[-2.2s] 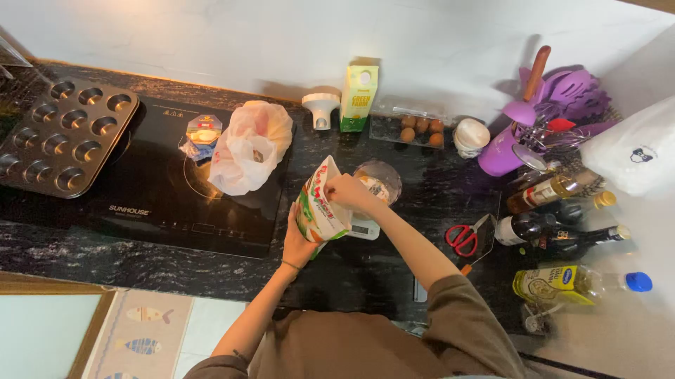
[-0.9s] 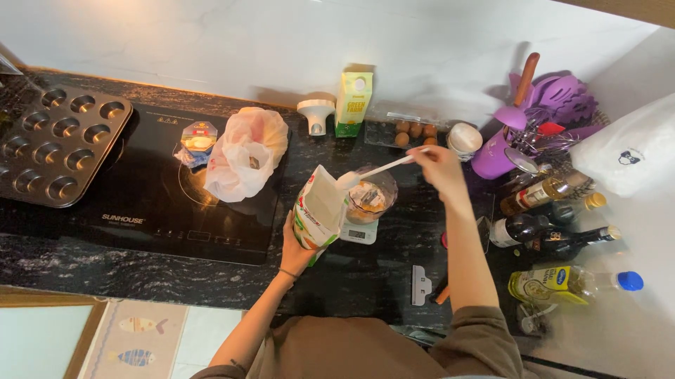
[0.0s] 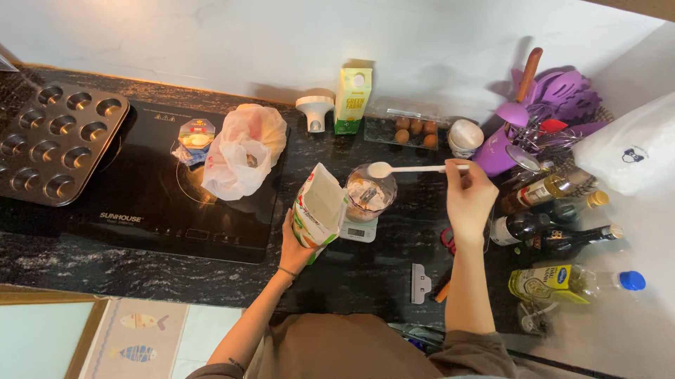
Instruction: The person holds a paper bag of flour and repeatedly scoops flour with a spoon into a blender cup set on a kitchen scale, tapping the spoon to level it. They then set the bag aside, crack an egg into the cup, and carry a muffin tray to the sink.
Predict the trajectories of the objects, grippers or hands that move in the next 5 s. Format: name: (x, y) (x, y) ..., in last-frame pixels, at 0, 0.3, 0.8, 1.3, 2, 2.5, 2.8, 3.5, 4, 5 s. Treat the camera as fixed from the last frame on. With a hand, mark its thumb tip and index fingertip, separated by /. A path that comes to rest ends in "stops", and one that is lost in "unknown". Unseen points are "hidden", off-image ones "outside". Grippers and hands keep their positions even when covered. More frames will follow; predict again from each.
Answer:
green and white flour bag: (317, 210) (320, 210) (317, 211) (313, 212) (316, 213) (316, 213) (315, 211) (318, 214) (317, 215) (313, 227)
long white plastic spoon: (416, 168) (350, 193) hidden hidden (333, 200) (380, 175) (393, 186) (384, 195) (327, 204) hidden
left hand: (326, 243)/(288, 209) (327, 249)/(289, 209) (327, 247)/(291, 209) (324, 247)/(289, 210) (324, 249)/(288, 213) (323, 248)/(286, 212) (322, 248)/(286, 211) (325, 249)/(288, 211) (326, 250)/(289, 213) (309, 183)/(309, 181)
right hand: (450, 164)/(451, 162) (367, 188)/(368, 182) (321, 199)/(321, 201) (322, 200)/(321, 199) (347, 181)/(347, 181) (416, 163)/(411, 164) (422, 177)/(420, 176) (406, 193)/(404, 187) (340, 210)/(335, 201) (327, 245)/(327, 237)

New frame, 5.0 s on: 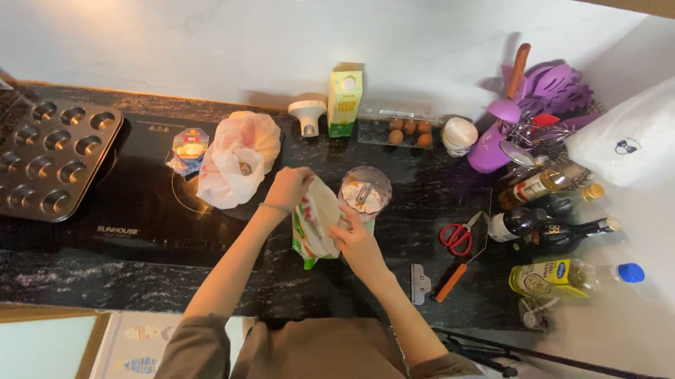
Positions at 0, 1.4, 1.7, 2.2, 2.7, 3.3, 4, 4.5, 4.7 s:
green and white flour bag: (317, 221) (326, 228) (316, 223) (317, 239) (342, 246) (346, 238) stops
long white plastic spoon: hidden hidden hidden hidden hidden hidden (399, 232) (408, 231) (424, 218)
left hand: (312, 177)/(312, 176) (282, 194)/(289, 180) (296, 214)/(301, 180) (294, 227)/(298, 204) (312, 251)/(317, 219) (313, 250)/(320, 217) (311, 258)/(316, 226) stops
right hand: (331, 239)/(331, 230) (366, 220)/(368, 215) (342, 219)/(341, 208) (344, 236)/(344, 227) (376, 235)/(378, 229) (377, 233)/(374, 232) (413, 230)/(409, 226) (440, 234)/(435, 229) (460, 224)/(455, 220)

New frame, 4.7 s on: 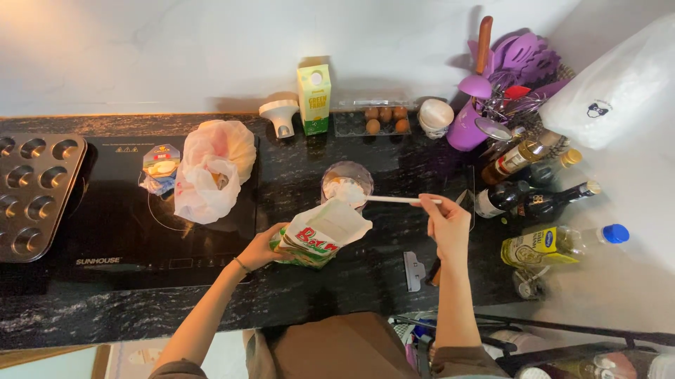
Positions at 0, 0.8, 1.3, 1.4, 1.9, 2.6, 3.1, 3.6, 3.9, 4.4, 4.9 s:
green and white flour bag: (321, 234) (319, 238) (320, 253) (319, 257) (324, 257) (315, 239) (311, 235) (312, 238) (312, 238) (318, 250) (314, 251)
long white plastic spoon: (390, 199) (392, 193) hidden hidden hidden (350, 235) (372, 212) (348, 202) (386, 202) hidden hidden
right hand: (424, 199)/(419, 196) (417, 203)/(417, 194) (351, 245)/(352, 238) (349, 248)/(349, 240) (353, 249)/(353, 245) (373, 230)/(369, 228) (407, 210)/(403, 206) (359, 211)/(359, 203) (419, 209)/(417, 203) (352, 256)/(348, 244) (345, 255)/(338, 246)

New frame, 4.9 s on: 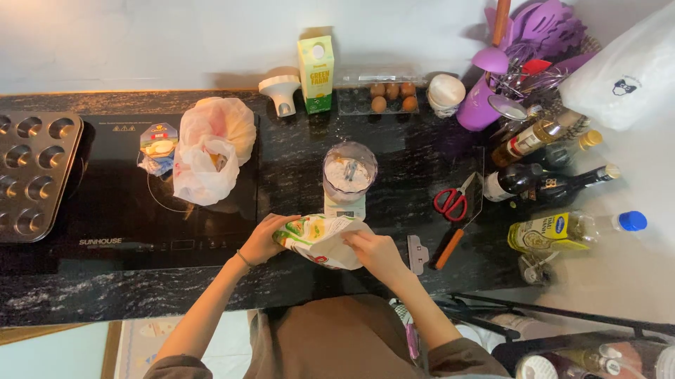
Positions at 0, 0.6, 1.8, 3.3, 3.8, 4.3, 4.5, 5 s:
green and white flour bag: (321, 240) (334, 235) (309, 220) (293, 211) (299, 214) (305, 240) (309, 241) (318, 234)
long white plastic spoon: hidden hidden (398, 172) (386, 171) (346, 201) hidden hidden hidden
left hand: (293, 247)/(300, 217) (303, 246)/(306, 214) (285, 248)/(284, 213) (263, 176)/(271, 162) (286, 252)/(273, 210) (274, 239)/(273, 215) (277, 241)/(279, 215) (281, 245)/(281, 210)
right hand: (352, 245)/(345, 236) (365, 227)/(363, 225) (433, 177)/(429, 175) (409, 184)/(409, 177) (374, 202)/(372, 194) (334, 241)/(334, 231) (332, 239)/(334, 235) (350, 231)/(348, 227)

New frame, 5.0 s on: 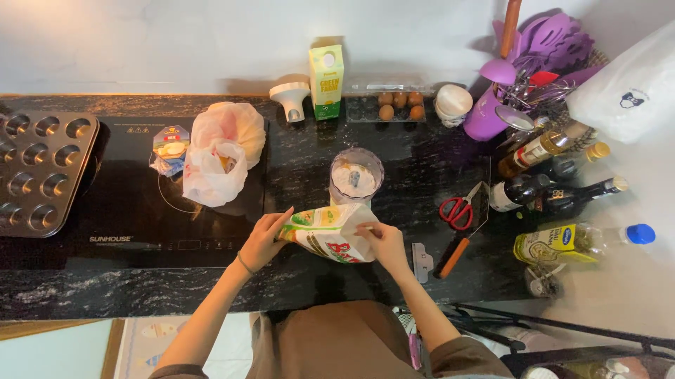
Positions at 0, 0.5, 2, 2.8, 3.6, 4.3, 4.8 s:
green and white flour bag: (329, 233) (326, 222) (317, 221) (315, 241) (314, 242) (325, 234) (320, 222)
long white plastic spoon: hidden (359, 221) (406, 189) hidden hidden hidden (356, 216)
left hand: (291, 243)/(293, 208) (289, 242)/(287, 205) (286, 245)/(279, 210) (284, 245)/(284, 219) (285, 244)/(286, 219) (286, 243)/(288, 214) (287, 242)/(282, 212)
right hand: (361, 230)/(359, 227) (380, 217)/(375, 215) (446, 197)/(442, 191) (341, 251)/(335, 243) (341, 255)/(328, 249) (355, 229)/(353, 228) (383, 213)/(377, 210)

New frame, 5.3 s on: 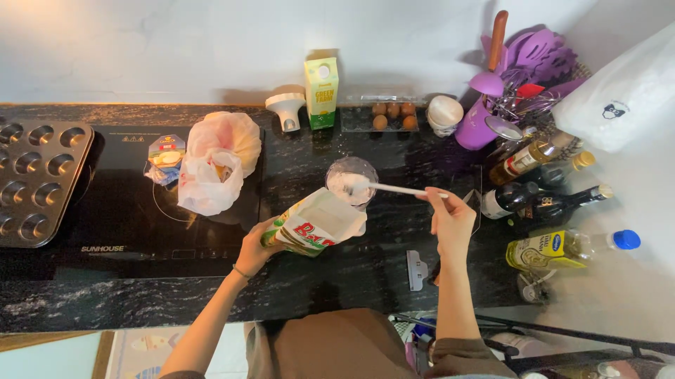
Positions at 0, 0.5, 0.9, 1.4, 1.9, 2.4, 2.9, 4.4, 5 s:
green and white flour bag: (315, 223) (315, 224) (315, 225) (315, 240) (312, 246) (313, 247) (320, 238) (320, 228) (318, 224)
long white plastic spoon: (397, 189) (388, 183) (390, 179) hidden hidden hidden hidden (383, 186) (394, 196)
right hand: (430, 193)/(425, 189) (407, 193)/(408, 185) (423, 192)/(418, 185) (349, 250)/(341, 241) (338, 249)/(333, 241) (344, 248)/(332, 242) (343, 237)/(341, 231) (404, 198)/(402, 189) (438, 198)/(431, 194)

